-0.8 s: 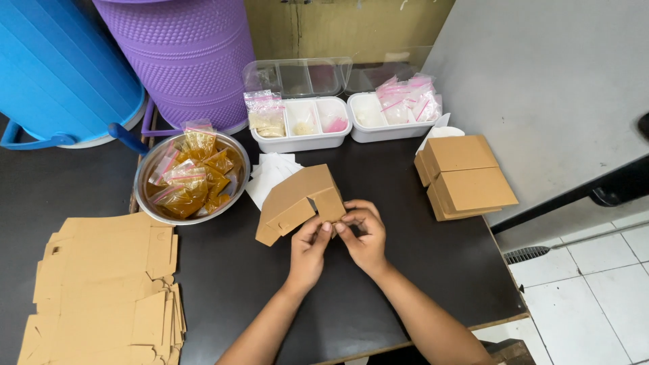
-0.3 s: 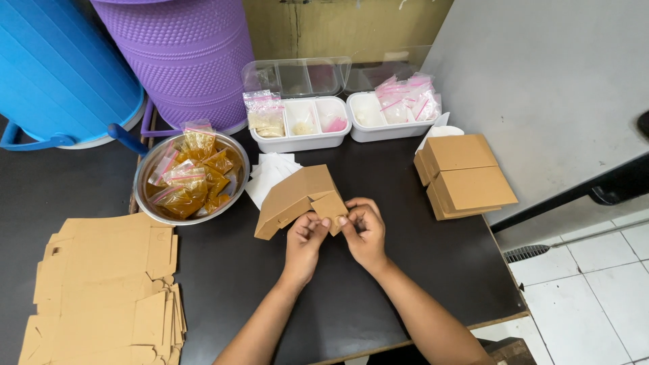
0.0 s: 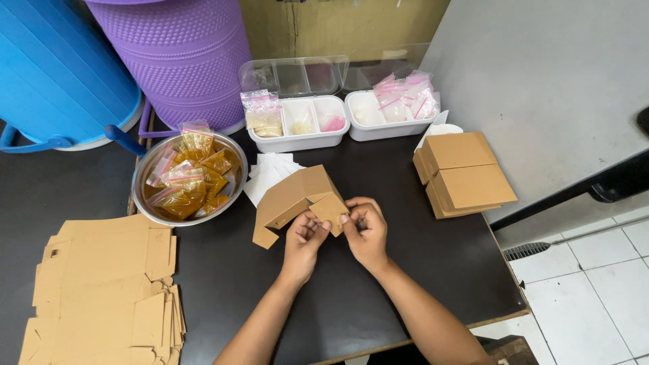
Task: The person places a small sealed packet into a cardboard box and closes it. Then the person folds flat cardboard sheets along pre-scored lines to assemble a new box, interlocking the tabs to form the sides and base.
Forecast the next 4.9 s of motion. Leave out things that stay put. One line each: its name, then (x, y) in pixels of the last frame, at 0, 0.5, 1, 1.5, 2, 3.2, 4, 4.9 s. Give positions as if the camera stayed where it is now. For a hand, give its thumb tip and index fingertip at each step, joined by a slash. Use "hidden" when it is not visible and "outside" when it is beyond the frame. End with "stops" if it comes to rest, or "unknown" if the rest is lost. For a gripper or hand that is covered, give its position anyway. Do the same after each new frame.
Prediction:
brown cardboard box: (298, 199) (298, 198) (297, 198) (295, 205) (283, 214) (287, 212) (280, 227) (306, 212)
left hand: (328, 221)/(330, 219) (328, 222)/(327, 222) (329, 223)/(328, 222) (333, 228)/(327, 202) (322, 220)/(320, 208) (303, 209)/(302, 205) (321, 232)/(320, 217) (335, 233)/(315, 209)
right hand: (344, 214)/(353, 222) (350, 210)/(352, 214) (347, 211)/(352, 216) (339, 210)/(339, 237) (341, 217)/(351, 237) (332, 227)/(329, 205) (327, 229)/(333, 215) (352, 209)/(357, 213)

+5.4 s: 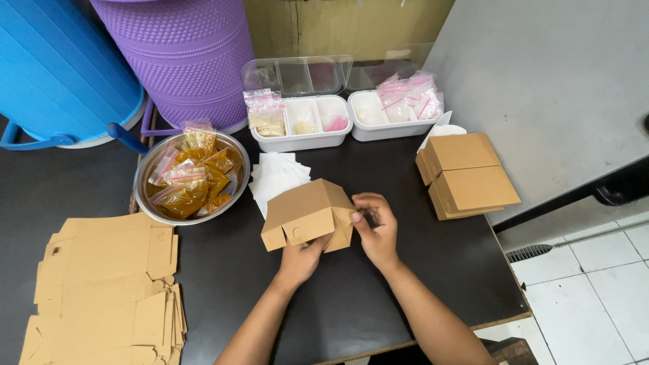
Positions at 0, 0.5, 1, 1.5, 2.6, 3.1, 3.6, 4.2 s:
brown cardboard box: (307, 213) (309, 211) (307, 217) (303, 209) (319, 205) (314, 202) (311, 207) (308, 209)
left hand: (330, 230)/(319, 208) (325, 224)/(324, 208) (327, 233)/(330, 223) (323, 234)/(328, 224) (328, 223)/(328, 216) (342, 229)/(342, 216) (344, 234)/(343, 228) (341, 231)/(340, 227)
right hand: (353, 209)/(356, 204) (339, 222)/(352, 216) (341, 220)/(350, 221) (333, 239)/(334, 223) (347, 222)/(351, 224) stops

